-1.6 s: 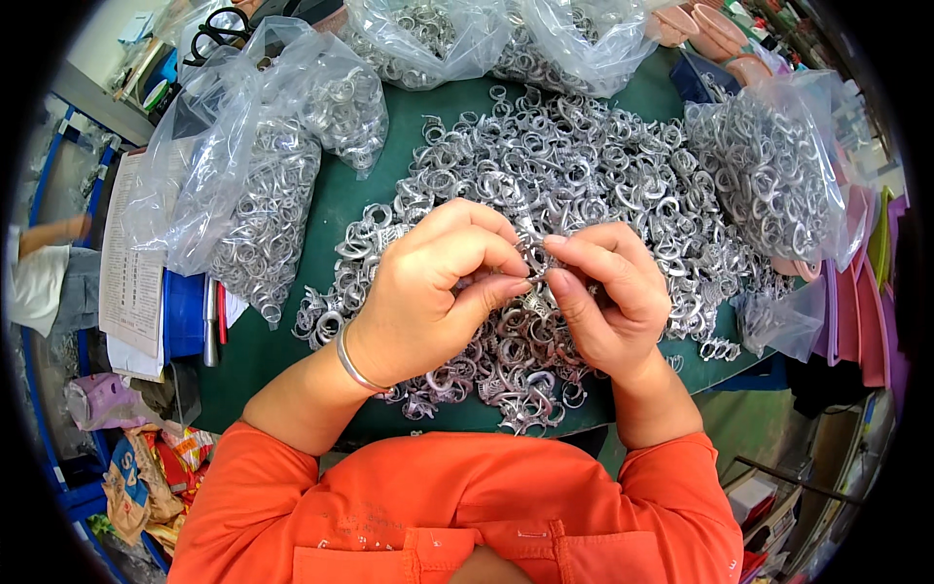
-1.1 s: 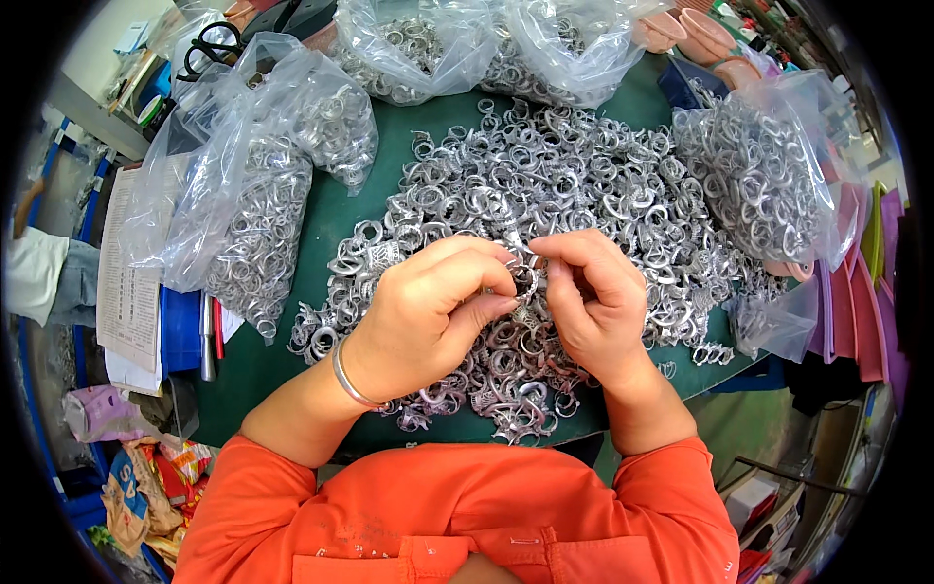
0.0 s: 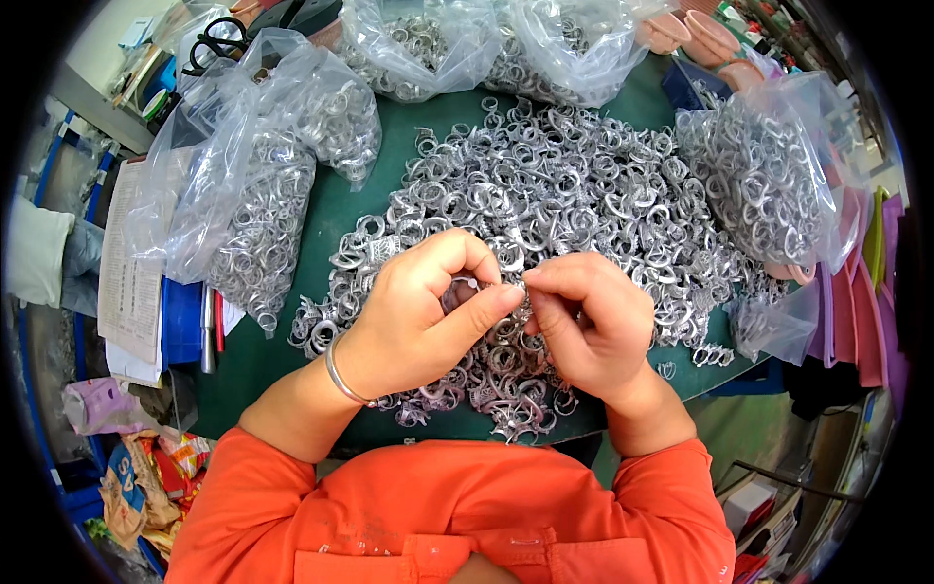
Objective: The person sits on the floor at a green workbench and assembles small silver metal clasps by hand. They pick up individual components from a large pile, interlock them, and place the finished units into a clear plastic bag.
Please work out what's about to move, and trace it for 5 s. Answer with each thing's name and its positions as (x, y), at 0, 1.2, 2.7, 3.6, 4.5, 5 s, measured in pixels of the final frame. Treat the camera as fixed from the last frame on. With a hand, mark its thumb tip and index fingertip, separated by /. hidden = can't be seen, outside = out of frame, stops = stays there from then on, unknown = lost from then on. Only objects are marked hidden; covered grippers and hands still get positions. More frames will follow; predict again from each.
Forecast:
bunch of silver metal rings: (515, 288) (517, 281) (464, 248) (515, 234) (433, 232) hidden
left hand: (513, 297)/(488, 289) (516, 318)/(513, 300) (472, 227)/(492, 210) (520, 175)/(557, 186) (420, 186)/(466, 186) (466, 205)/(484, 194)
right hand: (536, 290)/(529, 279) (532, 279)/(524, 272) (555, 253)/(540, 245) (613, 213)/(608, 192) (546, 221)/(561, 217) (548, 206)/(547, 200)

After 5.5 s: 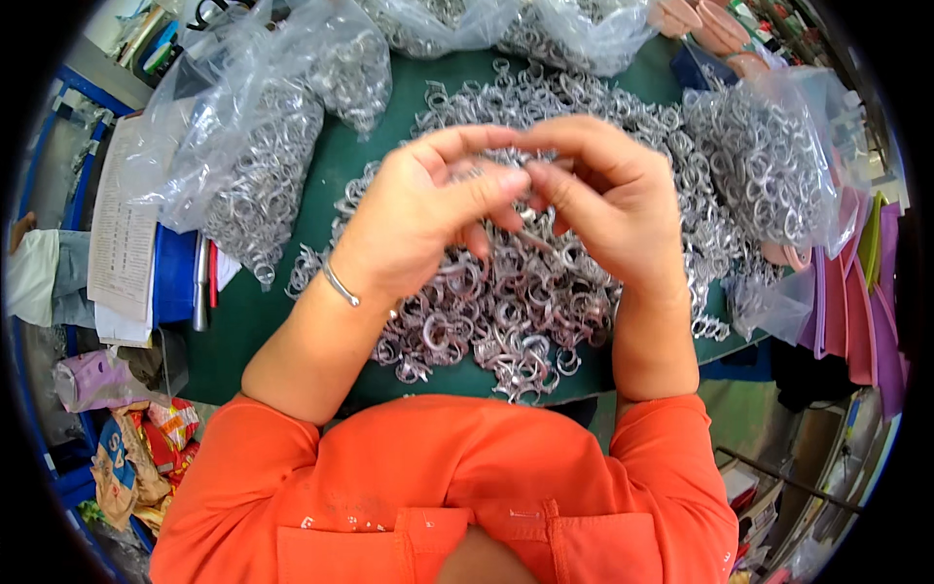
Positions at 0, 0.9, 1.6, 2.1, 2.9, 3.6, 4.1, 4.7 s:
bunch of silver metal rings: hidden (449, 206) (515, 273) outside hidden hidden hidden hidden
left hand: (509, 170)/(519, 145) (462, 159)/(479, 149) (531, 186)/(564, 219) outside outside outside/(544, 2) (547, 74)/(534, 68) (527, 112)/(536, 95)
right hand: (545, 163)/(536, 135) (577, 267)/(578, 262) (521, 269)/(545, 186) (544, 231)/(551, 204) (539, 224)/(542, 205) (517, 227)/(522, 207) (583, 185)/(586, 172) (580, 157)/(598, 125)

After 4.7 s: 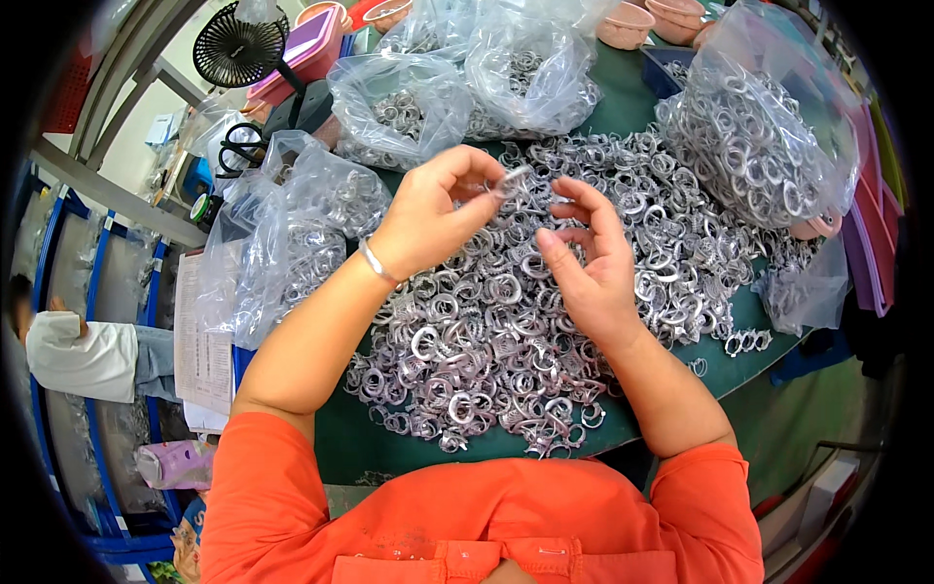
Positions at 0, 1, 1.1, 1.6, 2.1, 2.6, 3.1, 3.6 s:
interlocked silver metal rings: (511, 182) (492, 277) (497, 289) (509, 285) (516, 297) (500, 284) (496, 290) (494, 306)
left hand: (494, 201)/(497, 182) (479, 280)/(478, 247) (485, 288)/(485, 257) (507, 323)/(503, 274) (519, 328)/(495, 305) (499, 301)/(484, 284) (500, 311)/(479, 286) (496, 303)/(490, 273)
right hand: (542, 230)/(552, 192) (502, 313)/(510, 283) (500, 320)/(515, 288) (528, 278)/(523, 251) (530, 293)/(530, 289) (514, 284)/(509, 267) (513, 292)/(507, 267) (515, 295)/(502, 281)

